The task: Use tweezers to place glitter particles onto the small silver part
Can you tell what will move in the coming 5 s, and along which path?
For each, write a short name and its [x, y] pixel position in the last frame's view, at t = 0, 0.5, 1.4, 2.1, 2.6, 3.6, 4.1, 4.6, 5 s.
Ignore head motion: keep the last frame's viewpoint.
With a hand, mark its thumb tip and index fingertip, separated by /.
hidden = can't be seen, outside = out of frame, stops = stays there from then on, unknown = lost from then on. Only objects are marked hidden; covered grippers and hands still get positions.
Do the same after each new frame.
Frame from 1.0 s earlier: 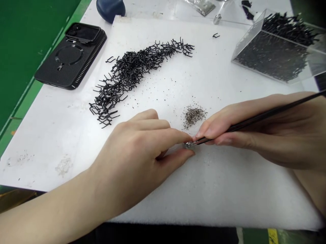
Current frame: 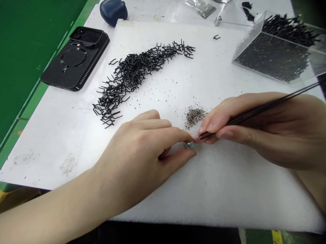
black tweezers: [254, 113] [256, 115] [256, 112] [256, 112] [276, 98] [289, 86] [288, 85] [287, 85] [271, 107]
right hand: [213, 139]/[211, 132] [211, 142]/[210, 137] [213, 145]/[212, 138] [212, 140]/[211, 136] [225, 121]/[226, 117] [217, 115]/[218, 108] [218, 116]/[220, 109] [217, 115]/[221, 108] [214, 134]/[217, 132]

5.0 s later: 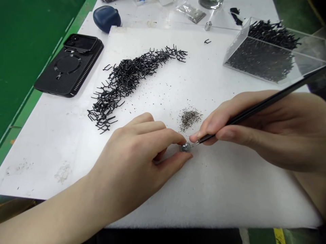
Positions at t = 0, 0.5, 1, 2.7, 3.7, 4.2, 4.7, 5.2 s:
black tweezers: [257, 108] [245, 121] [245, 122] [251, 119] [245, 125] stops
small silver part: [186, 147] [185, 148] [186, 149] [184, 148] [183, 149] [185, 145] [181, 129] [181, 120]
small black U-shaped clip: hidden hidden hidden hidden [183, 47] [207, 107] [216, 110] [214, 104]
left hand: [182, 149]/[183, 147] [181, 150]/[183, 150] [182, 147]/[184, 147] [181, 149]/[182, 149] [182, 153]/[186, 148] [182, 152]/[191, 142] [182, 147]/[197, 116] [186, 135]/[189, 115]
right hand: [207, 136]/[210, 134] [205, 148]/[203, 143] [206, 148]/[206, 143] [253, 107]/[236, 105] [190, 46]/[187, 50] [208, 114]/[216, 108] unknown

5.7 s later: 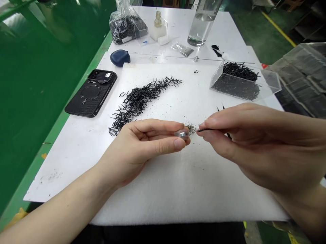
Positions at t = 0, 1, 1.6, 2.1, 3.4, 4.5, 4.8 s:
small silver part: [182, 136] [185, 140] [185, 142] [186, 147] [185, 142] [183, 154] [183, 154]
small black U-shaped clip: [203, 130] [201, 140] [201, 143] [201, 148] [201, 144] [215, 125] [213, 127]
left hand: [189, 142]/[188, 130] [200, 144]/[187, 123] [187, 151]/[188, 136] [189, 159]/[188, 142] [188, 154]/[188, 137] [190, 164]/[199, 141] [190, 172]/[218, 135]
right hand: [205, 132]/[207, 128] [201, 139]/[203, 134] [198, 145]/[209, 141] [196, 155]/[210, 148] [200, 148]/[214, 141] [209, 132]/[229, 105] [205, 138]/[228, 107]

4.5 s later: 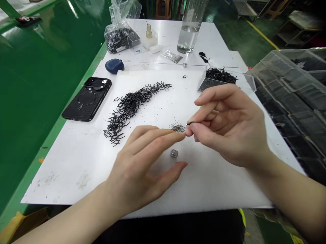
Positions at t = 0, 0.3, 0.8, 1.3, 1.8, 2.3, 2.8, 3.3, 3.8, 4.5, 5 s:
black tweezers: [214, 129] [214, 129] [214, 129] [214, 129] [214, 129] [214, 129] [214, 129] [214, 129] [214, 129] [215, 129] [228, 107]
small black U-shaped clip: [193, 123] [190, 124] [189, 129] [190, 130] [192, 124] [202, 100] [258, 59] [226, 101] [251, 74] hidden hidden
left hand: [177, 159]/[183, 138] [176, 166]/[192, 130] [162, 148]/[194, 137] [161, 148]/[194, 138] [164, 149]/[190, 128] [169, 145]/[168, 148] [170, 140]/[169, 140] [176, 143]/[174, 145] [173, 157]/[179, 143] [175, 152]/[172, 147] [174, 154]/[175, 149]
right hand: [191, 130]/[199, 106] [186, 134]/[197, 107] [187, 136]/[197, 123] [188, 136]/[200, 126] [190, 130]/[205, 116] [206, 102]/[214, 97] [260, 63]/[254, 60] [230, 104]/[224, 105] [251, 81]/[243, 83] [208, 118]/[204, 110] [203, 113]/[192, 115]

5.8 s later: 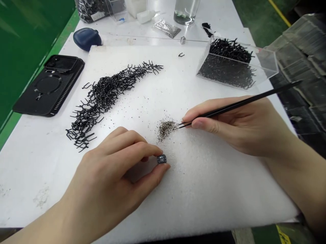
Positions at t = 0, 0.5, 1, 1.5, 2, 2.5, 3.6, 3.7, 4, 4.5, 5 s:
black tweezers: [235, 105] [237, 103] [231, 106] [237, 107] [237, 105] [237, 108] [217, 133] [218, 132] [216, 132] [216, 132] [213, 133]
right hand: [188, 123]/[185, 122] [191, 123]/[187, 121] [190, 125]/[186, 121] [190, 126]/[186, 123] [189, 126]/[185, 122] [188, 129]/[184, 123] [180, 157]/[168, 156] [181, 157]/[170, 154] [183, 158]/[173, 157] [181, 155]/[170, 156] [181, 155]/[172, 155]

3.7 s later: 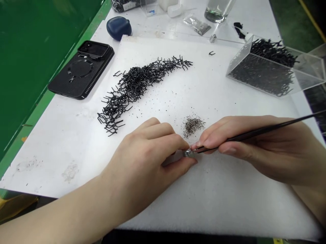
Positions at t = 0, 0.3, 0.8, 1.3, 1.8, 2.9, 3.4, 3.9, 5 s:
black tweezers: [259, 131] [255, 132] [255, 132] [252, 133] [254, 132] [250, 135] [252, 136] [283, 101] [271, 122]
right hand: [211, 152]/[208, 147] [214, 153]/[210, 150] [211, 151]/[207, 149] [212, 150]/[210, 148] [215, 148]/[209, 148] [216, 151]/[211, 149] [215, 155]/[210, 153] [225, 120]/[225, 118] [224, 134]/[223, 135]

